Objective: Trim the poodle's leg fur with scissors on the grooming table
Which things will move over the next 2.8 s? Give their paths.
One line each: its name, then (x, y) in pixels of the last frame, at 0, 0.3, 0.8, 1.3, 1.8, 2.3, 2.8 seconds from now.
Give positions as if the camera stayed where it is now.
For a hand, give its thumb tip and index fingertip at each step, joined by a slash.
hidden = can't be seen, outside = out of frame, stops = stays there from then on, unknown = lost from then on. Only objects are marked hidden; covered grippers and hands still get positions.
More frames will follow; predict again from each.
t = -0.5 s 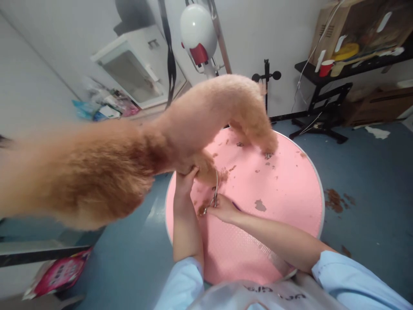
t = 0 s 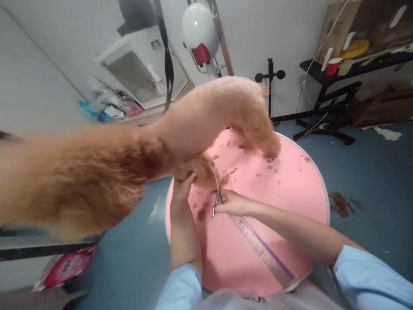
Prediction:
curved metal grooming scissors: (218, 191) (221, 190) (226, 188) (227, 188) (229, 190) (230, 196) (225, 198)
right hand: (215, 214)/(215, 206) (226, 209)/(223, 202) (234, 205)/(234, 199) (235, 206)/(235, 202) (236, 206)/(233, 202) (233, 211)/(229, 204) (217, 217)/(221, 208)

